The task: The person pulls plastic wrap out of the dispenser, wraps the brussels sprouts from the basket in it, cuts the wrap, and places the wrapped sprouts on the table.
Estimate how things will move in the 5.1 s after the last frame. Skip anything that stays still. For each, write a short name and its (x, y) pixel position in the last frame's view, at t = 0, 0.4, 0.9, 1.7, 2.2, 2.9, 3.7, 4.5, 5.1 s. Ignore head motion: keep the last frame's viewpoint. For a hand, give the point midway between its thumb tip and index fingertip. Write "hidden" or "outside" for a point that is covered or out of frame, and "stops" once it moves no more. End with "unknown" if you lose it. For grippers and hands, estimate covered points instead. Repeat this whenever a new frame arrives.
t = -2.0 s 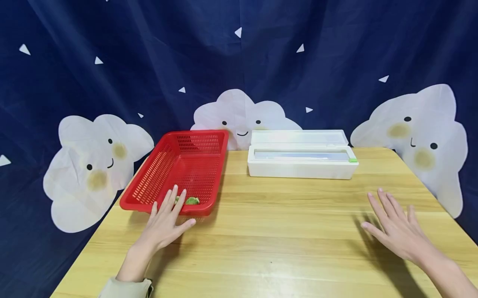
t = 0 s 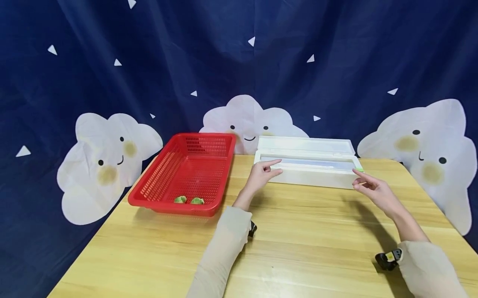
clear plastic wrap: (308, 164) (308, 164) (306, 164) (307, 163) (306, 162) (307, 161) (309, 158) (311, 153) (312, 147)
left hand: (281, 165) (270, 161) (266, 161) (266, 155) (266, 150) (265, 150) (267, 145) (265, 134) (266, 126)
right hand: (353, 177) (352, 170) (350, 169) (346, 164) (346, 165) (348, 157) (349, 150) (356, 138) (362, 130)

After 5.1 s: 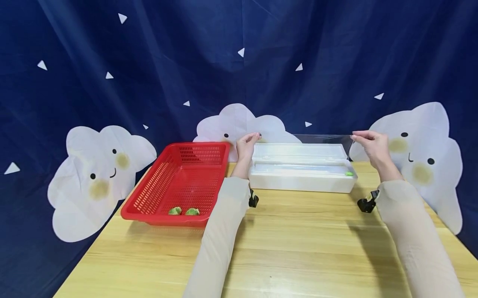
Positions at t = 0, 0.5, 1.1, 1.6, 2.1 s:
clear plastic wrap: (304, 152) (305, 149) (306, 145) (307, 141) (308, 137)
left hand: (258, 132) (257, 127) (257, 120) (257, 112) (255, 105)
right hand: (352, 134) (355, 127) (359, 119) (364, 111) (369, 103)

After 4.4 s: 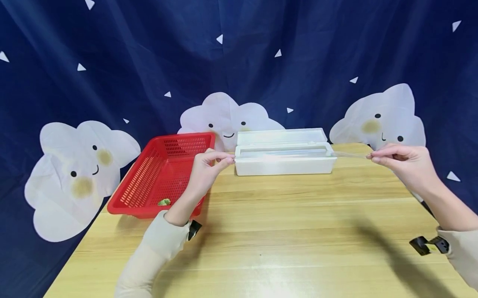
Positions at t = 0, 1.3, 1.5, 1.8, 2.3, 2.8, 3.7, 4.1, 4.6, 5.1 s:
clear plastic wrap: (294, 154) (292, 173) (292, 178) (291, 185) (291, 193) (290, 199) stops
left hand: (231, 157) (230, 192) (231, 203) (232, 216) (234, 234) (237, 248) (234, 256) (234, 256) (234, 256) (227, 257)
right hand: (373, 158) (373, 193) (370, 203) (366, 214) (357, 231) (349, 242) (353, 250) (361, 236) (334, 229) (335, 230)

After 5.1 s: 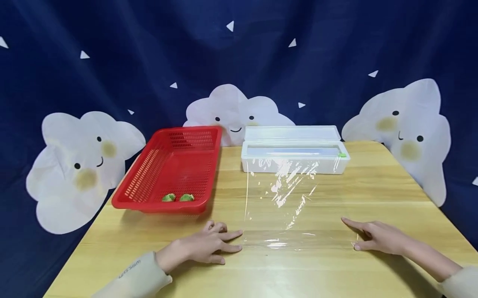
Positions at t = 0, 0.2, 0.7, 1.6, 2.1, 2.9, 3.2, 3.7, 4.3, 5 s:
green brussels sprout: (187, 198) (187, 198) (187, 198) (187, 198) (188, 199) (187, 198) (190, 190) (186, 160) (213, 168) (278, 196)
left hand: (233, 258) (225, 252) (196, 199) (187, 195) (188, 199) (187, 200) (189, 188) (183, 159) (210, 166) (278, 197)

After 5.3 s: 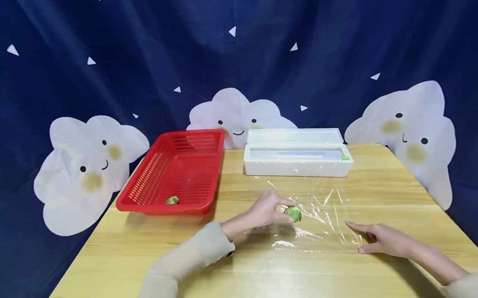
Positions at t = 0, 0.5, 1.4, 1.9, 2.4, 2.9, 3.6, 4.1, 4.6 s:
green brussels sprout: (293, 214) (300, 220) stops
left hand: (296, 215) (304, 221) (306, 223) (297, 217) (258, 253) (253, 255) (251, 249) (254, 237) (253, 225)
right hand: (351, 236) (352, 237) (352, 237) (351, 237) (351, 236) (356, 235) (355, 249) (354, 240) (353, 231)

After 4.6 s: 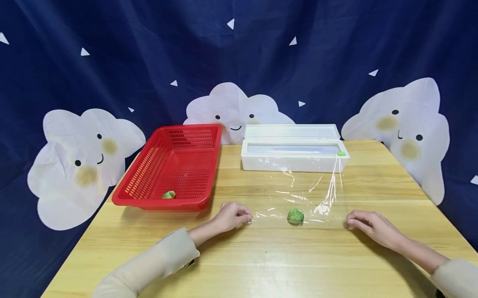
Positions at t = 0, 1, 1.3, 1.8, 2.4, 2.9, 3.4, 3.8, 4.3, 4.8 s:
clear plastic wrap: (296, 194) (295, 193) (295, 192) (295, 193) (296, 192) (296, 192) (295, 191) (296, 188) (295, 183) (295, 182)
green brussels sprout: (296, 217) (296, 217) (296, 217) (296, 217) (296, 217) (298, 216) (297, 215) (297, 210) (296, 204) (295, 204)
left hand: (250, 220) (249, 215) (249, 214) (246, 206) (271, 215) (295, 218) (295, 216) (294, 211) (294, 202) (295, 198)
right hand: (348, 225) (345, 221) (347, 221) (350, 221) (330, 210) (300, 219) (299, 219) (298, 215) (298, 205) (297, 200)

